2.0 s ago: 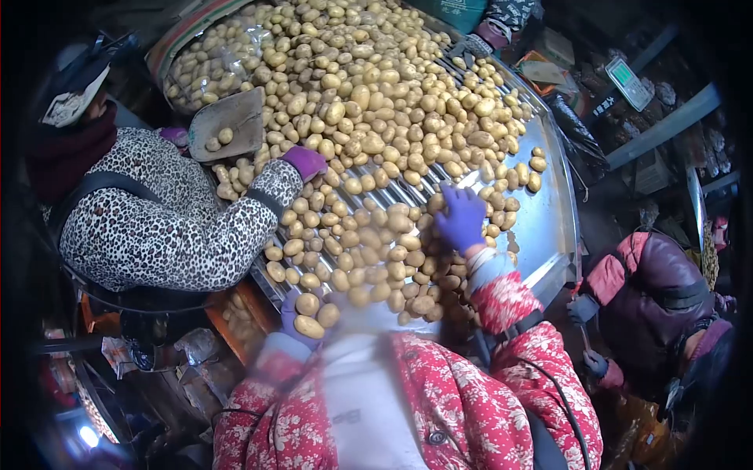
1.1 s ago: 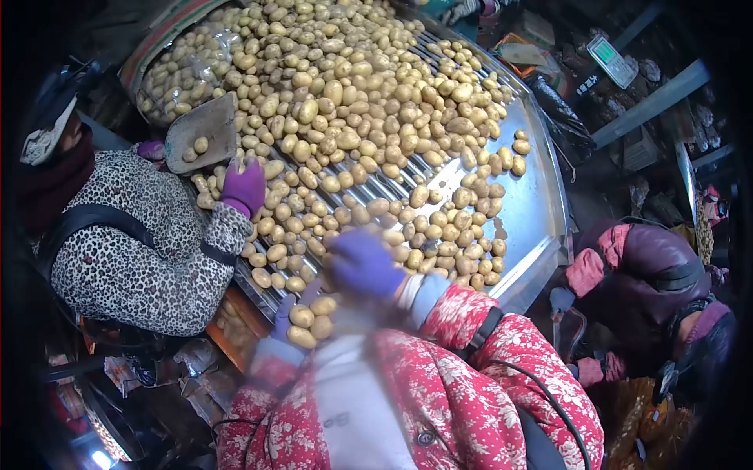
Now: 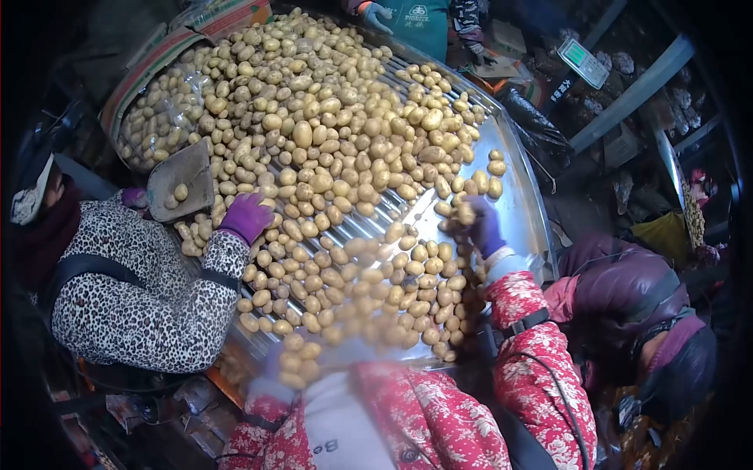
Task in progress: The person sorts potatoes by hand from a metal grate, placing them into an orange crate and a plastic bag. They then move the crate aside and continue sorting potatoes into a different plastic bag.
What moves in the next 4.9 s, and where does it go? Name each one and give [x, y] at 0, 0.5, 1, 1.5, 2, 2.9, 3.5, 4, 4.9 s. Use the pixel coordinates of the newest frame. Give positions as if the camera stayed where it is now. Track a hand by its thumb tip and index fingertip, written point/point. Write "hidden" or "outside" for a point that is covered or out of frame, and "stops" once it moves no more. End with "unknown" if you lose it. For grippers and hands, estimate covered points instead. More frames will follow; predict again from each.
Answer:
handful of yellow potatoes: [298, 361] [298, 357] [267, 371] [236, 445] outside hidden hidden hidden hidden
handful of three potatoes: [465, 214] [468, 187] [352, 275] [278, 354] [255, 391] hidden hidden hidden hidden
left hand: [291, 339]/[313, 336] [288, 334]/[308, 327] [251, 349]/[260, 341] [221, 445]/[217, 431] outside outside [215, 374]/[223, 363] [255, 252]/[243, 233] [283, 321]/[269, 292]
right hand: [467, 203]/[465, 209] [461, 181]/[467, 184] [374, 236]/[331, 250] [259, 328]/[254, 349] [227, 373]/[234, 386] [244, 407]/[237, 406] [280, 342]/[259, 318] [327, 340]/[303, 311] [273, 207]/[267, 188]

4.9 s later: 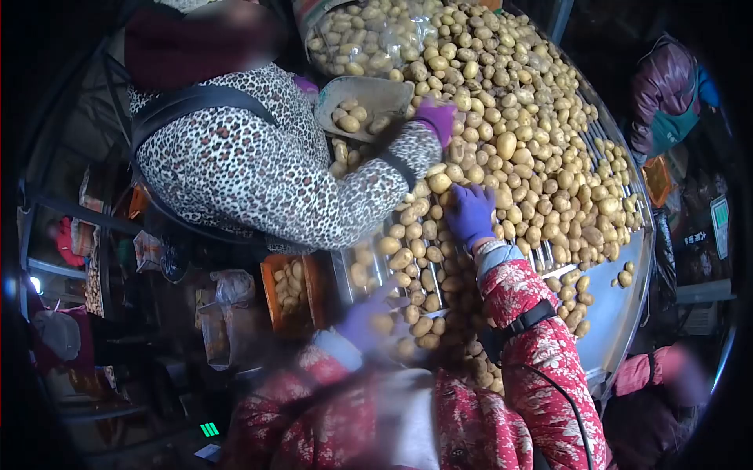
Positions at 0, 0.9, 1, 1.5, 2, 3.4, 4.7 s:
pair of yellow potatoes: [382, 323] [368, 319] [369, 319] [370, 320] [365, 319] [269, 358] [246, 399]
pair of yellow potatoes: hidden [462, 218] [450, 222] [426, 254] hidden [346, 325] [255, 396]
left hand: [399, 324]/[402, 288] [371, 302]/[392, 303] [373, 305]/[392, 304] [370, 302]/[397, 306] [374, 318]/[392, 302] [248, 351]/[260, 331] [238, 396]/[238, 386]
right hand: [448, 207]/[454, 186] [456, 202]/[450, 199] [434, 198]/[435, 198] [422, 264]/[426, 241] [356, 237]/[349, 223] [340, 295]/[326, 310] [251, 403]/[239, 391]

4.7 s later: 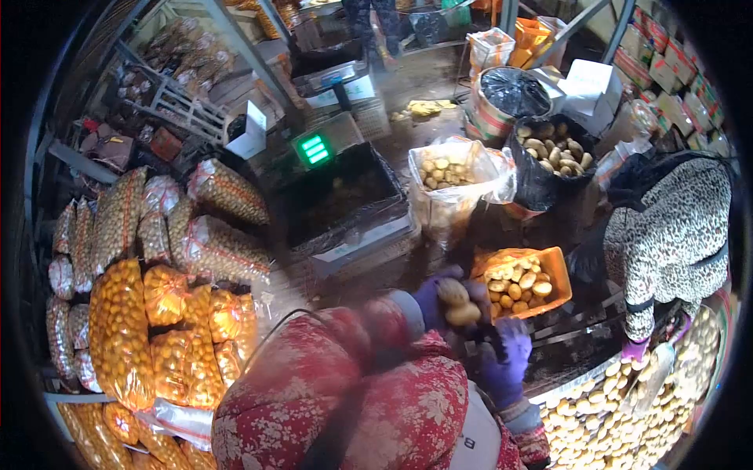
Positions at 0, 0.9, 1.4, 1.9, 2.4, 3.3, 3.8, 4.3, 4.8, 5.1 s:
small handful of potatoes: hidden hidden [527, 414] [531, 396] [520, 385] hidden hidden hidden hidden hidden
left hand: [451, 277]/[470, 283] [529, 325]/[528, 336] [545, 408]/[537, 417] [551, 396]/[561, 397] [544, 360]/[548, 377] [388, 276]/[395, 280] [506, 340]/[515, 352] [515, 358]/[518, 372] [416, 238]/[419, 244] [365, 210]/[376, 209]
right hand: [483, 344]/[496, 325] [602, 417]/[612, 414] [590, 415]/[609, 407] [580, 394]/[597, 387] [514, 396]/[543, 378] [497, 427]/[503, 424] [564, 434]/[567, 434] [583, 402]/[600, 390] [513, 414]/[519, 406] [509, 418]/[517, 408]

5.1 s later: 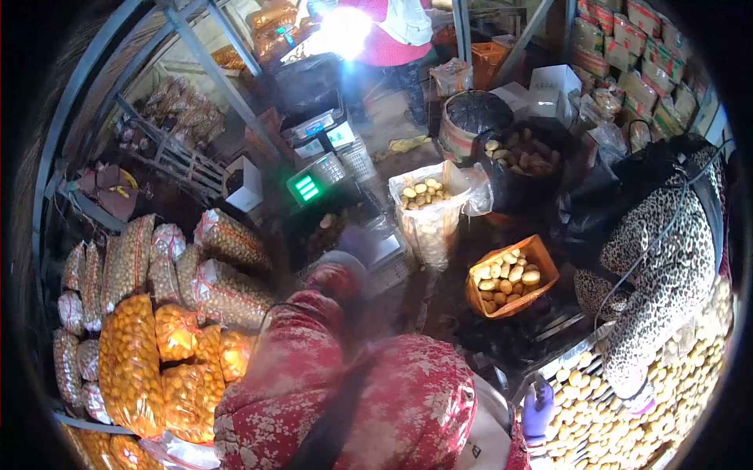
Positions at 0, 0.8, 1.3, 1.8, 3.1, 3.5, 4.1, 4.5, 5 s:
left hand: [362, 225]/[371, 224] [524, 305]/[524, 309] [525, 403]/[530, 405] [540, 403]/[540, 402] [542, 408]/[548, 408] [541, 405]/[547, 406] [539, 410]/[544, 407] outside outside
right hand: [529, 393]/[535, 382] [516, 400]/[532, 381] [576, 414]/[587, 405] [572, 376]/[583, 367] outside outside outside outside outside

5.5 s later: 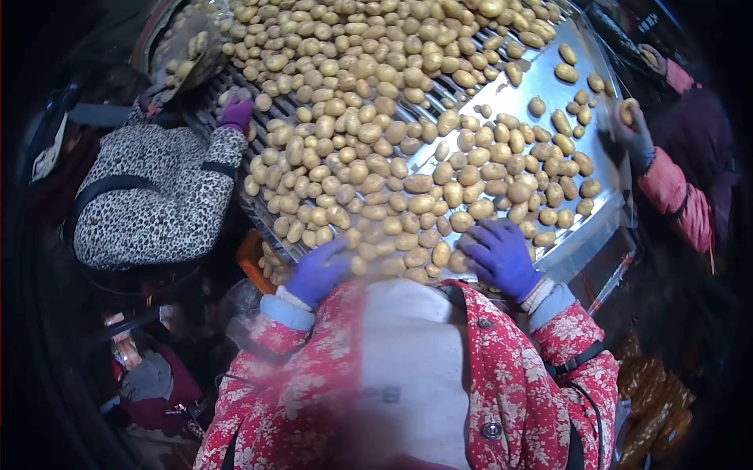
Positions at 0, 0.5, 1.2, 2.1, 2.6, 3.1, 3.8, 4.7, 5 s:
handful of yellow potatoes: [356, 266] [404, 253] [302, 256] [277, 250] [279, 260] [271, 257] [260, 266] [258, 457] [263, 458]
yellow potato: hidden hidden hidden hidden hidden hidden hidden [384, 263] [327, 322]
left hand: [345, 259]/[346, 244] [396, 265]/[410, 234] [312, 231]/[351, 223] [312, 257]/[325, 246] [307, 259]/[324, 243] [305, 252]/[327, 233] [316, 243]/[297, 216] [267, 431]/[262, 427] [260, 357]/[281, 331]
right hand: [472, 261]/[467, 243] [433, 252]/[428, 223] [352, 212]/[347, 182] [285, 164]/[273, 147] [324, 148]/[314, 130] [265, 144]/[271, 139] [361, 205]/[353, 193] [365, 260]/[349, 239] [301, 315]/[297, 300]

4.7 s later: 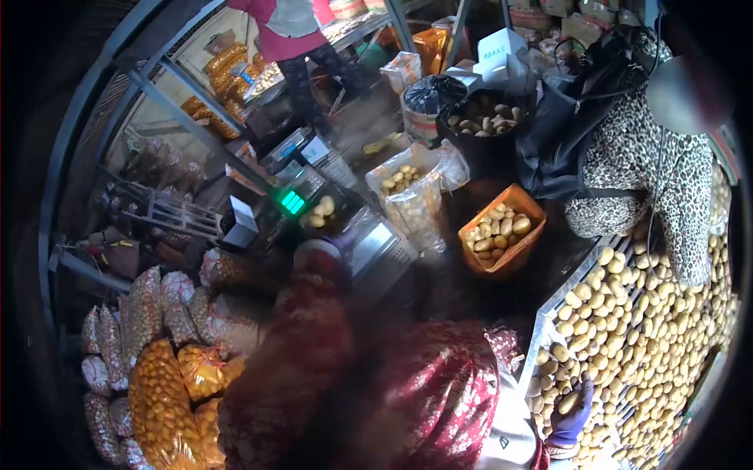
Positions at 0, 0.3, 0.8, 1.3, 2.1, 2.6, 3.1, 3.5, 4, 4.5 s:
yellow potato: [568, 402] [560, 382] [327, 224] hidden hidden hidden hidden hidden hidden hidden
yellow potato: hidden hidden hidden hidden hidden hidden [545, 341] [548, 340] [559, 348] [545, 346]
yellow potato: hidden hidden hidden hidden hidden hidden hidden [608, 330] [568, 354] [557, 354]
left hand: [339, 209]/[345, 203] [513, 285]/[530, 307] [336, 213]/[343, 213] [551, 303]/[560, 295] [542, 276]/[548, 272] [547, 303]/[556, 296] [564, 330]/[566, 345] [564, 343]/[570, 343] [577, 346]/[574, 360] [565, 347]/[563, 360]
right hand: [575, 390]/[586, 373] [577, 368]/[574, 349] [558, 394]/[559, 382] [562, 399]/[561, 387] [565, 393]/[564, 384] [598, 369]/[608, 360] [612, 307]/[626, 295] [601, 333]/[618, 317] [579, 308]/[591, 297] [596, 426]/[603, 423]

